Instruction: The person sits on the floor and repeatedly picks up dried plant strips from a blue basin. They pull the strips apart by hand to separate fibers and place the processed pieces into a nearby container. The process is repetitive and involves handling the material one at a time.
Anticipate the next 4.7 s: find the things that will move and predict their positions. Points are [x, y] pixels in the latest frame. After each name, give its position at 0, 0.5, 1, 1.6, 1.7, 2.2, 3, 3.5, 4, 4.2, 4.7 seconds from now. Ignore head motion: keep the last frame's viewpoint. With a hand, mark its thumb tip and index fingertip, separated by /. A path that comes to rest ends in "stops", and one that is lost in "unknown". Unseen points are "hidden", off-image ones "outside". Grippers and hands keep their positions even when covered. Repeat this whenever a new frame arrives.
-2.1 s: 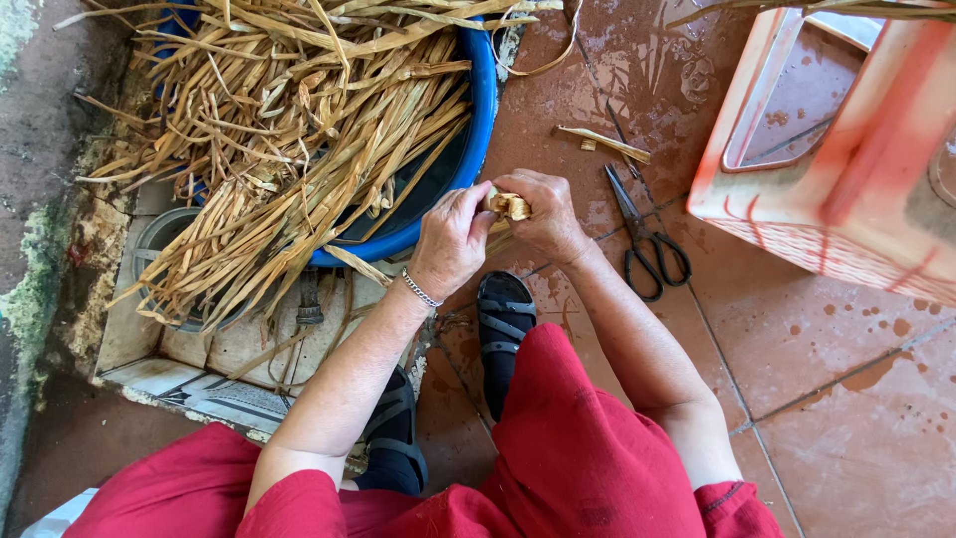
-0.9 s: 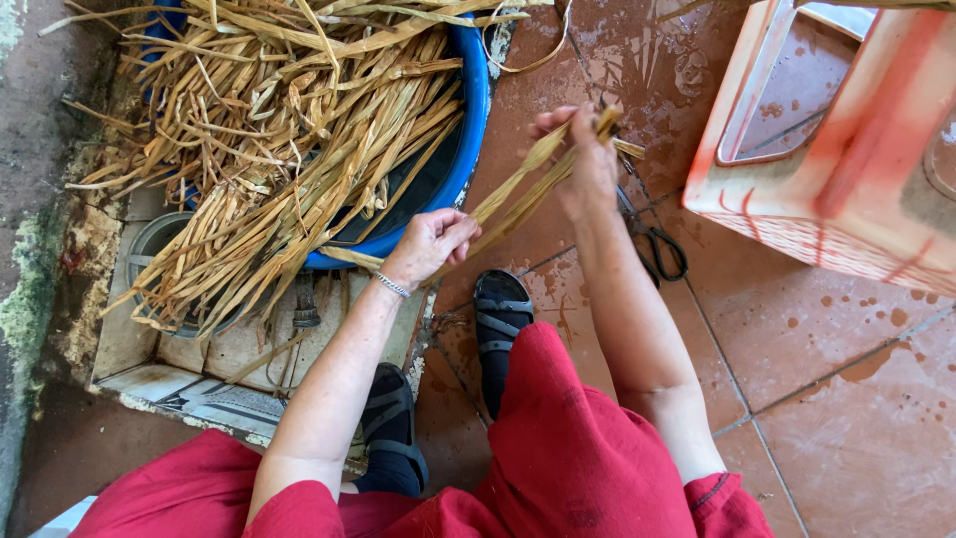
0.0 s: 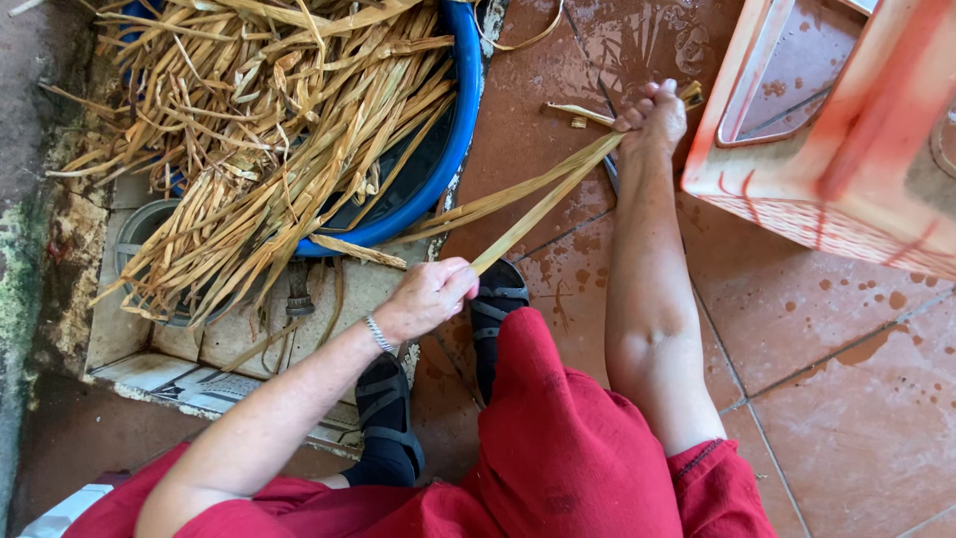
bundle of dried plant strips: [545, 179] [579, 183] [574, 157] [507, 207] [498, 205] [521, 176] [560, 165] [577, 167] [594, 165] [556, 160] [493, 217]
dried plant strip: [538, 214] [528, 248] hidden hidden hidden hidden hidden hidden hidden hidden hidden
dried plant strip: hidden hidden hidden [446, 134] [466, 150] [503, 140] [563, 195] [539, 227] [487, 238] hidden hidden
left hand: [473, 273]/[468, 300] [388, 350]/[385, 363] [369, 263]/[365, 240] [435, 164]/[436, 162] [448, 181]/[450, 174] [506, 151]/[504, 155] [526, 230]/[519, 235] [449, 298]/[440, 301] [342, 333]/[336, 331] [359, 262]/[361, 238] [398, 187]/[400, 182]
right hand: [672, 83]/[651, 93] [724, 94]/[713, 104] [676, 88]/[641, 98] [523, 120]/[504, 132] [515, 115]/[495, 121] [517, 117]/[497, 119] [648, 100]/[642, 98] [699, 82]/[698, 92] [721, 77]/[711, 88] [649, 77]/[628, 85] [506, 152]/[503, 159]

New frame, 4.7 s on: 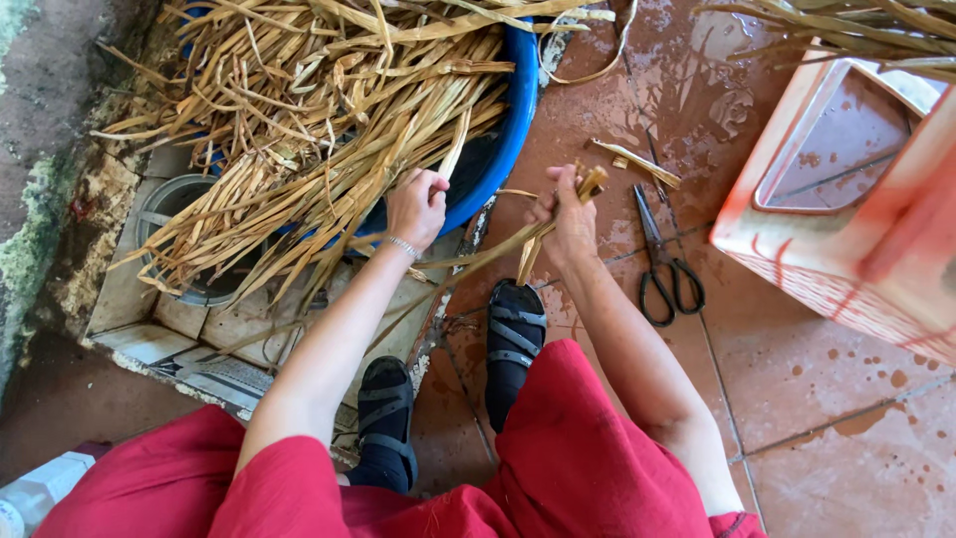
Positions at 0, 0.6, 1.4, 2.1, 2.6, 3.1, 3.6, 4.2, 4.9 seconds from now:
dried plant strip: [451, 157] [505, 231] [513, 211] [506, 206] [501, 205] [489, 189] [475, 192] [487, 205] [495, 219]
left hand: [440, 189]/[443, 184] [461, 280]/[470, 269] [493, 236]/[490, 237] [479, 218]/[478, 213] [480, 216]/[473, 198] [469, 186]/[465, 176] [460, 182]/[458, 168] [468, 211]/[468, 216] [495, 235]/[500, 206]
right hand: [558, 171]/[552, 177] [547, 164]/[539, 158] [553, 160]/[544, 163] [548, 178]/[552, 157] [537, 179]/[538, 171] [522, 195]/[519, 193] [498, 215]/[499, 206] [508, 208]/[508, 203] [506, 216]/[507, 208]

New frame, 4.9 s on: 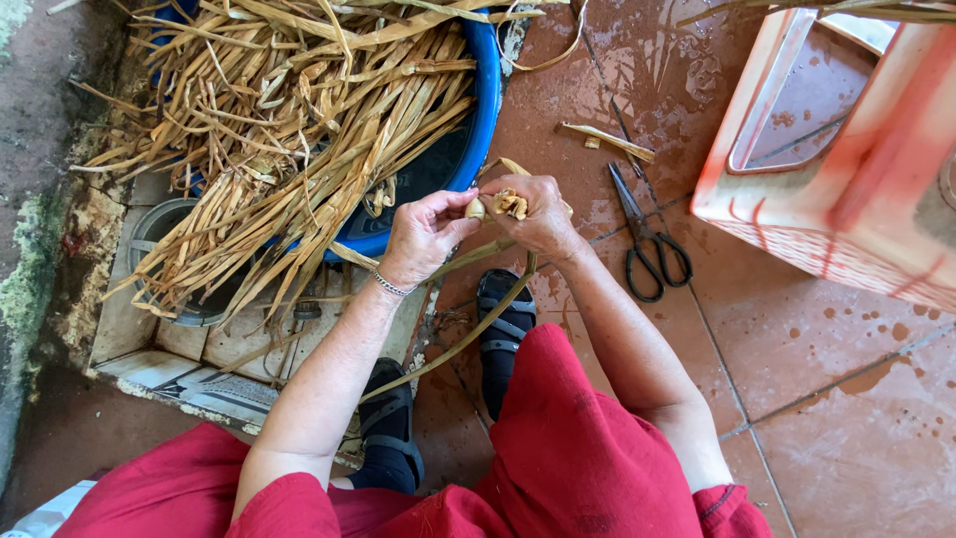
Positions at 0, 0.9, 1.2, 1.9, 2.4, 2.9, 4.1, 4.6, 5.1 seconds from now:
bundle of dried plant strips: [511, 217] [531, 223] [567, 207] [524, 219] [518, 220] [513, 224] [541, 209] [562, 201] [562, 177]
dried plant strip: [475, 208] [487, 206] [492, 173] [462, 196] [460, 197] [472, 209] [503, 182] [526, 190] [544, 183]
left hand: [477, 224]/[479, 194] [477, 195]/[495, 190] [442, 219]/[446, 213] [436, 193]/[433, 191] [439, 198]/[437, 187] [463, 219]/[459, 213] [477, 210]/[478, 200] [481, 240]/[479, 215] [537, 201]/[538, 224]
right hand: [486, 204]/[486, 195] [543, 145]/[532, 154] [604, 125]/[609, 107] [495, 199]/[495, 198] [486, 206]/[486, 203] [483, 203]/[485, 198] [561, 137]/[529, 148] [577, 129]/[561, 130] [573, 125]/[562, 130]

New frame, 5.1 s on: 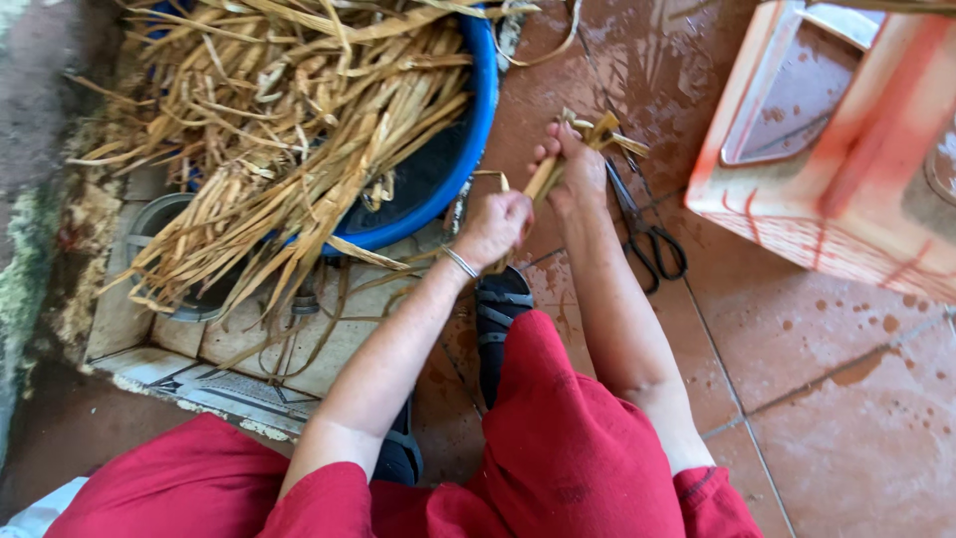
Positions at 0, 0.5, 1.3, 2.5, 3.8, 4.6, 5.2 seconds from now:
bundle of dried plant strips: [553, 176] [536, 177] [591, 149] [498, 198] [491, 197] [508, 161] [547, 161]
dried plant strip: [535, 182] [543, 198] [547, 234] hidden hidden hidden hidden
dried plant strip: hidden hidden hidden hidden [468, 151] [508, 175] [532, 191]
left hand: [529, 200]/[530, 222] [510, 240]/[509, 251] [445, 348]/[433, 354] [381, 165]/[378, 158] [474, 158]/[469, 159] [498, 187]/[501, 209] [464, 246]/[458, 272]
right hand: [562, 126]/[552, 131] [610, 92]/[602, 93] [707, 44]/[692, 51] [528, 111]/[525, 116] [482, 139]/[476, 132] [550, 84]/[541, 95] [655, 83]/[648, 83]

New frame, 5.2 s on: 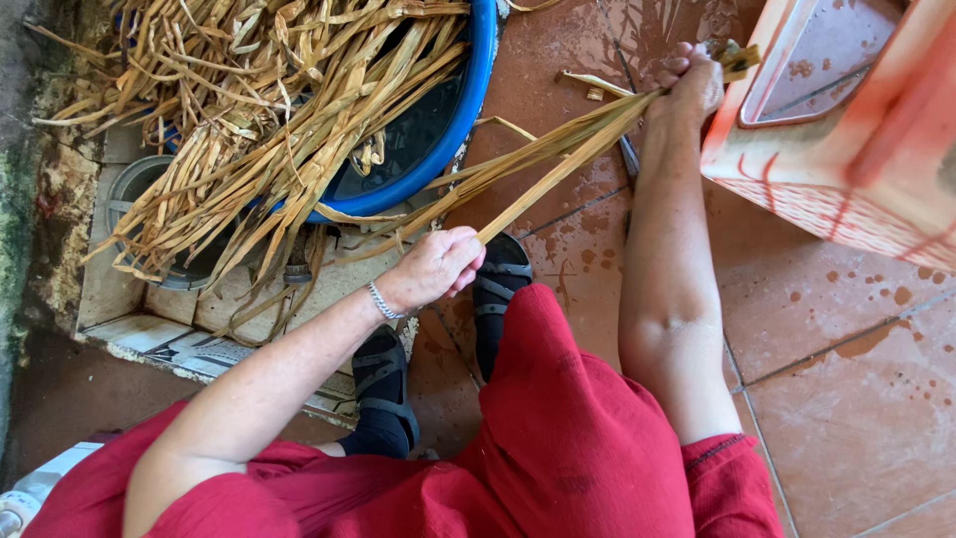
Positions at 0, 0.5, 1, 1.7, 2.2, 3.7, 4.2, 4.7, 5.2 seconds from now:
bundle of dried plant strips: [568, 138] [605, 133] [597, 114] [500, 186] [521, 146] [489, 201] stops
dried plant strip: [553, 176] [548, 198] hidden hidden hidden hidden hidden hidden hidden
dried plant strip: hidden hidden hidden [395, 135] [465, 175] [422, 143] [438, 143] [446, 158] [460, 170]
left hand: [479, 241]/[471, 269] [399, 299]/[392, 313] [315, 267]/[322, 241] [404, 156]/[395, 140] [428, 213]/[432, 193] [392, 129]/[405, 102] [417, 147]/[418, 158] [427, 162]/[422, 172] [459, 188]/[466, 152]
right hand: [697, 52]/[689, 53] [753, 51]/[749, 58] [736, 30]/[716, 32] [529, 100]/[513, 112] [572, 84]/[556, 66] [464, 173]/[470, 176] [473, 157]/[475, 154] [468, 159]/[473, 156] [471, 171]/[474, 164]

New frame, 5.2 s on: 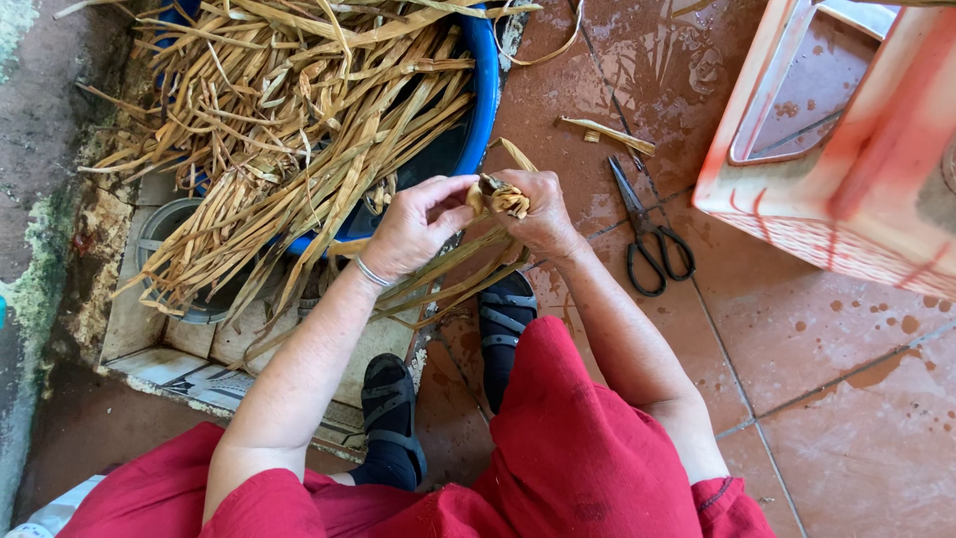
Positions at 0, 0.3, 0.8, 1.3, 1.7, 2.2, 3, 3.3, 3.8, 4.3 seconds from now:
bundle of dried plant strips: [505, 224] [504, 227] [509, 219] [539, 197] [554, 184] [567, 179] [515, 211] [507, 217] [504, 221] [501, 223]
dried plant strip: [475, 197] [476, 198] [473, 179] [501, 170] [499, 168] [491, 151] [466, 182] [446, 167] [464, 190] [471, 195]
left hand: [475, 214]/[480, 181] [475, 207]/[475, 184] [464, 177]/[466, 170] [465, 197]/[469, 174] [432, 209]/[432, 199] [422, 196]/[422, 190] [438, 191]/[442, 198] [437, 173]/[430, 162] [458, 198]/[457, 203] [473, 207]/[475, 187]
right hand: [486, 198]/[488, 191] [491, 209]/[485, 189] [484, 184]/[486, 162] [549, 112]/[541, 115] [593, 104]/[583, 106] [616, 91]/[608, 87] [495, 168]/[500, 170] [481, 185]/[484, 185] [482, 192]/[486, 183] [488, 203]/[485, 186]

